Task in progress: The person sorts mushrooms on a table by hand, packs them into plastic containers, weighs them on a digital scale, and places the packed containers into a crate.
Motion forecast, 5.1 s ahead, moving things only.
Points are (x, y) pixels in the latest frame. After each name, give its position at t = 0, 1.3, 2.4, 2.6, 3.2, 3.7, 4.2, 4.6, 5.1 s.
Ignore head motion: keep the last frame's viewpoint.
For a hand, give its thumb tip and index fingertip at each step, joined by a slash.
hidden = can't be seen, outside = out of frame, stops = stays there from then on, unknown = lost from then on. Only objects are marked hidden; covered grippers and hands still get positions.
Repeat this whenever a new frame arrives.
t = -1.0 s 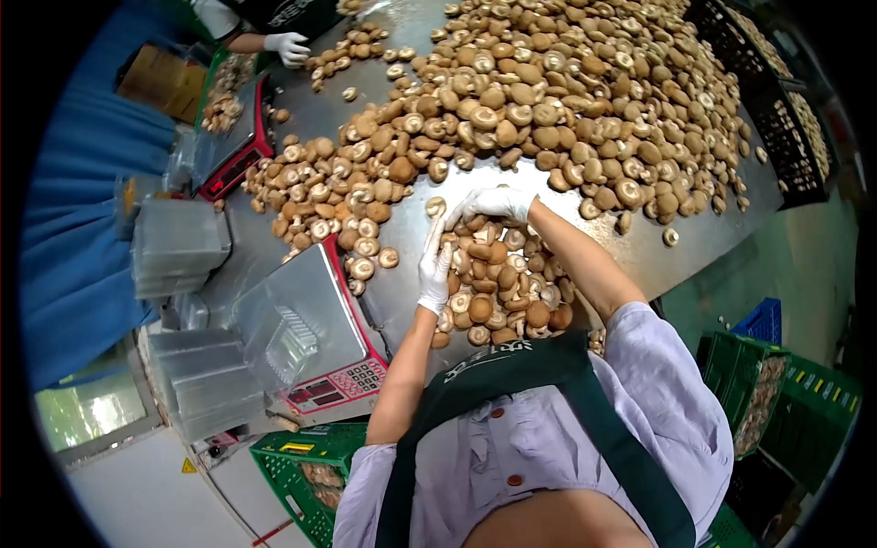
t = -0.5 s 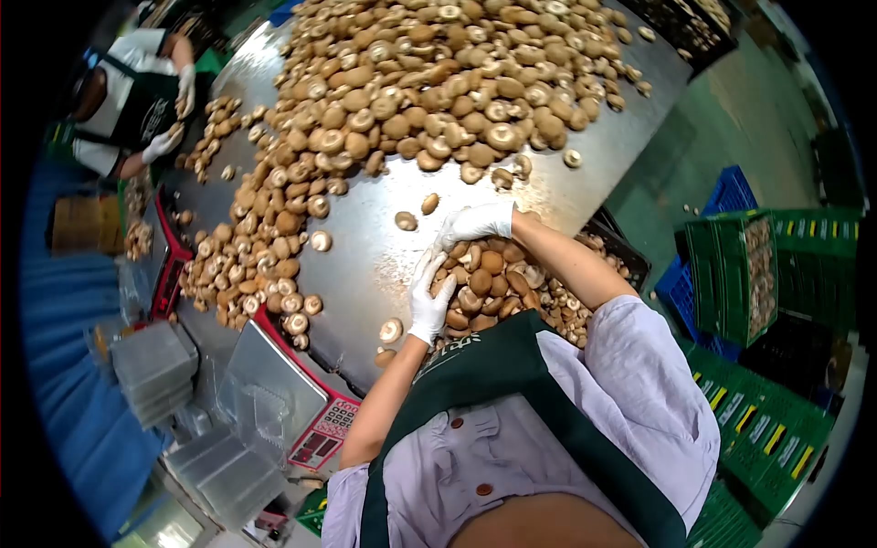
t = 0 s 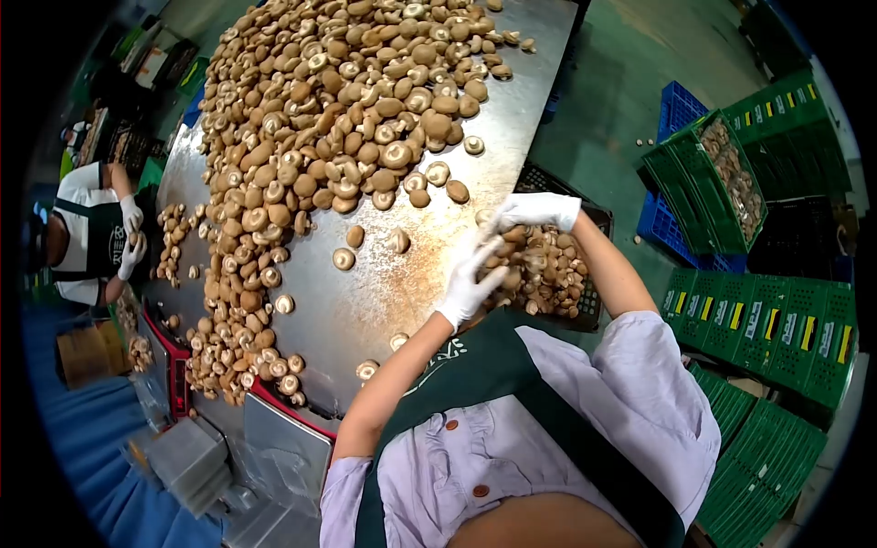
heap of brown mushrooms: (523, 260) (504, 285) hidden hidden hidden hidden hidden hidden hidden
small handful of brown mushrooms: hidden (422, 318) (481, 277) (524, 260) hidden hidden hidden hidden hidden
left hand: (503, 274)/(501, 243) (428, 339)/(384, 305) (482, 301)/(448, 253) (517, 279)/(504, 244) (375, 317)/(374, 318) (364, 316)/(366, 320) stops
right hand: (503, 228)/(489, 236) (424, 218)/(412, 213) (472, 263)/(467, 265) (499, 251)/(504, 249) (400, 268)/(391, 272) stops

